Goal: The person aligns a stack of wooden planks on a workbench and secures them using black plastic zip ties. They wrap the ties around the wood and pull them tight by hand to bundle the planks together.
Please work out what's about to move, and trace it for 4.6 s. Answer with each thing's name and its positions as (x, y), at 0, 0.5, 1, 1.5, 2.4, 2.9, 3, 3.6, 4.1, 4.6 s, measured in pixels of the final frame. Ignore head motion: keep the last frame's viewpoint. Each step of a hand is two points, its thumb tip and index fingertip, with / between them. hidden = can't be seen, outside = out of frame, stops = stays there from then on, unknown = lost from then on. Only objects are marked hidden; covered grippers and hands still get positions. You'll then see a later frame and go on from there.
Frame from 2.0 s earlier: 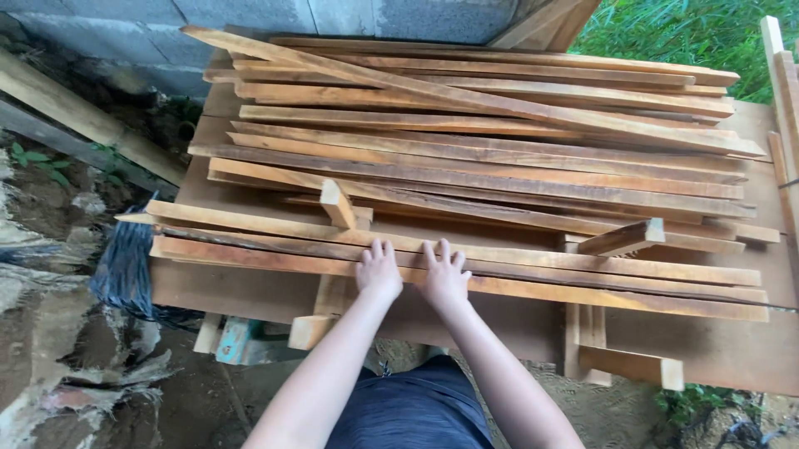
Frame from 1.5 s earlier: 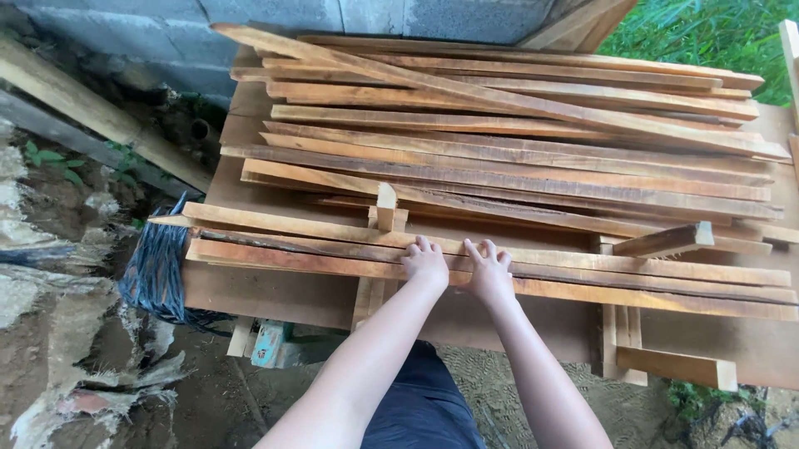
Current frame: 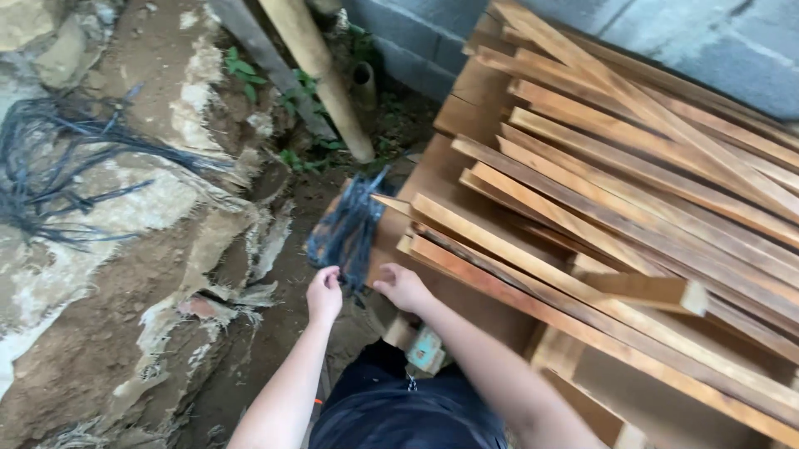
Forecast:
black plastic tie strip: hidden hidden (362, 258) (405, 244) (368, 236) (478, 219) (510, 222) (596, 268) (569, 282) (549, 296)
left hand: (334, 278)/(338, 270) (355, 274)/(352, 274) (365, 283)/(363, 279) (366, 283)/(371, 277) (354, 215)/(363, 217) (441, 292)/(453, 322) (464, 305)/(463, 336) (544, 349)/(544, 379) (532, 363)/(532, 385) (499, 330)/(505, 333)
right hand: (374, 286)/(381, 270) (364, 266)/(369, 268) (362, 240)/(370, 239) (404, 236)/(393, 237) (376, 226)/(377, 218) (477, 191)/(464, 201) (510, 193)/(495, 204) (620, 216)/(599, 226) (550, 241)/(547, 250) (519, 254)/(516, 249)

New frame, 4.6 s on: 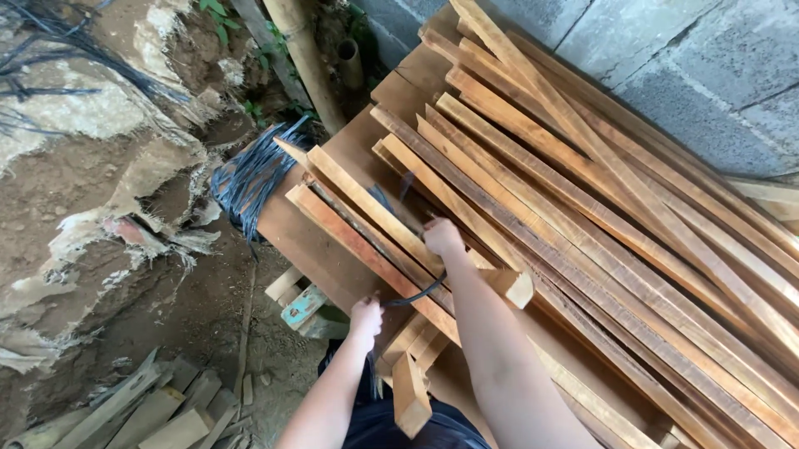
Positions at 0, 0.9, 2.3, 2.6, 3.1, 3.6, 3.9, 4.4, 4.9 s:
black plastic tie strip: (437, 277) (421, 300) (423, 310) (432, 283) (440, 262) (446, 250) (442, 239) (456, 250) (445, 254)
left hand: (373, 294)/(381, 299) (384, 284)/(393, 294) (377, 332)/(385, 353) (414, 295)/(420, 314) (441, 272)/(451, 269) (440, 247)/(444, 269) (441, 247)/(440, 273) (434, 261)/(443, 276) (445, 267)/(449, 278)
right hand: (423, 232)/(424, 228) (404, 227)/(410, 220) (465, 230)/(453, 245) (454, 217)/(438, 240) (447, 215)/(424, 223) (496, 221)/(471, 198) (435, 265)/(429, 255) (465, 237)/(454, 235) (457, 243)/(442, 243)

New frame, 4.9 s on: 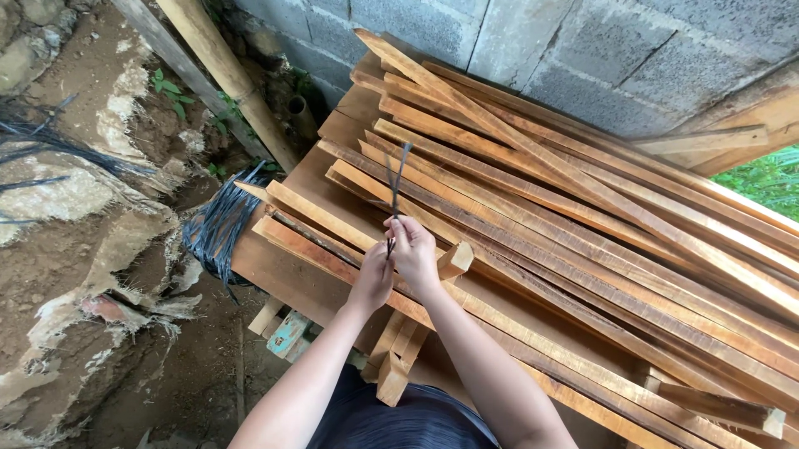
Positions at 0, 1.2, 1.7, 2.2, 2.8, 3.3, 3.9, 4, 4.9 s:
black plastic tie strip: (392, 237) (380, 244) (383, 261) (386, 255) (387, 255) (388, 255) (385, 249) (384, 249) (392, 245)
left hand: (397, 250)/(404, 261) (402, 241)/(390, 247) (403, 233)/(389, 248) (373, 251)/(365, 263) (390, 253)/(388, 258) (393, 263)/(384, 267) (387, 252)/(381, 263) (387, 248)/(380, 260) (393, 258)/(385, 259)
right hand: (397, 223)/(384, 226) (388, 259)/(392, 261) (393, 252)/(390, 255) (394, 245)/(391, 255) (400, 239)/(394, 248) (405, 237)/(399, 242) (395, 246)/(390, 244) (395, 246)/(390, 243) (395, 233)/(391, 240)

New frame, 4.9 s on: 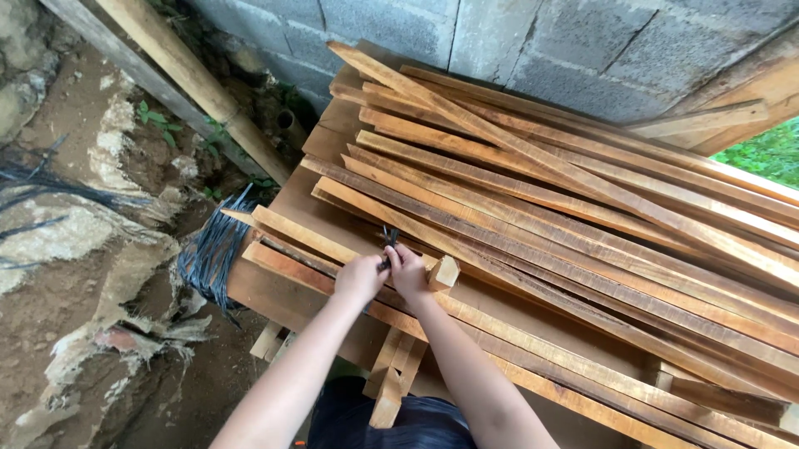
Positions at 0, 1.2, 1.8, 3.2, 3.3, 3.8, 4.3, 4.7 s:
black plastic tie strip: (386, 261) (374, 280) (390, 261) (388, 281) (388, 281) (388, 290) (389, 282) (390, 282)
left hand: (388, 274)/(380, 276) (373, 274)/(372, 276) (388, 269)/(383, 280) (376, 304)/(382, 315) (381, 298)/(380, 305) (386, 274)/(387, 285) (381, 293)/(379, 315) (381, 295)/(380, 316)
right hand: (388, 247)/(385, 255) (385, 275)/(380, 273) (392, 249)/(387, 255) (404, 248)/(398, 257) (405, 245)/(399, 255) (403, 270)/(402, 271) (395, 256)/(393, 258) (396, 255)/(391, 260)

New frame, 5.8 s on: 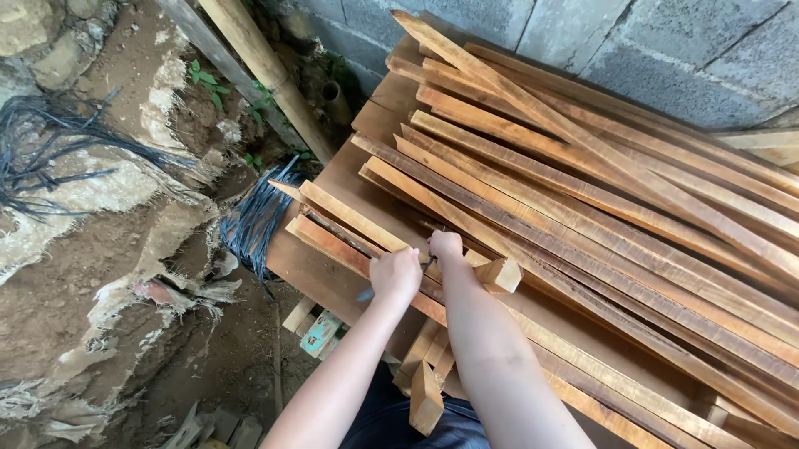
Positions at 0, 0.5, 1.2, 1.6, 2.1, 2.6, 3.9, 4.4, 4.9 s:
black plastic tie strip: (426, 266) (429, 268) (428, 272) (429, 271) (427, 269) (427, 268) (424, 286) (429, 274) (436, 255)
left hand: (417, 251)/(414, 265) (431, 262)/(425, 283) (428, 273)/(424, 294) (429, 265)/(428, 282) (429, 262)/(427, 279) (424, 269)/(424, 283) (416, 311)/(421, 333) (382, 285)/(385, 296) (451, 193)/(452, 189)
right hand: (432, 258)/(431, 250) (439, 239)/(430, 243) (436, 247)/(429, 254) (438, 235)/(440, 248) (435, 253)/(429, 260) (432, 250)/(431, 254) (440, 250)/(438, 259) (435, 238)/(434, 239) (438, 243)/(434, 257)

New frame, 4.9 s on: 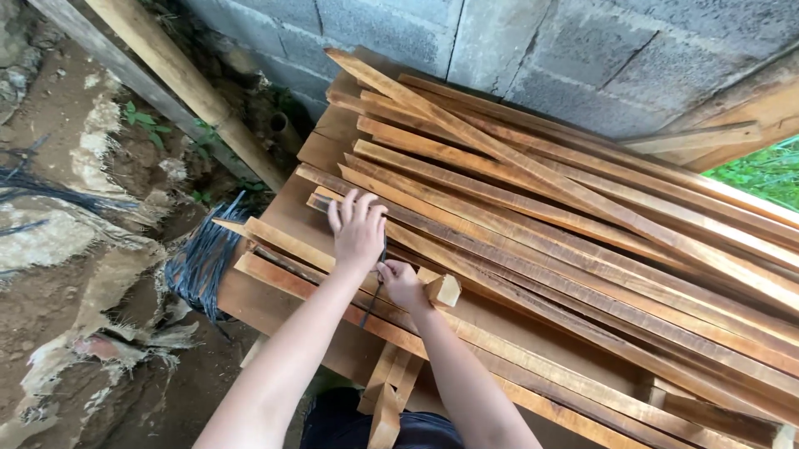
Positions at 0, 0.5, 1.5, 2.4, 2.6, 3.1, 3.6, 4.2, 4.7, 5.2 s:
left hand: (382, 216)/(384, 212) (366, 269)/(369, 269) (378, 274)/(379, 276) (369, 268)/(366, 269) (370, 266)/(370, 268) (379, 267)/(376, 264) (386, 279)/(379, 281) (383, 284)/(364, 270) (331, 287)/(341, 309) (331, 286)/(341, 313)
right hand: (380, 265)/(377, 279) (376, 263)/(378, 269) (387, 275)/(384, 276) (393, 303)/(395, 309) (395, 311)/(398, 313) (381, 268)/(379, 272) (390, 250)/(382, 258) (378, 250)/(381, 251) (334, 286)/(374, 292) (339, 292)/(369, 289)

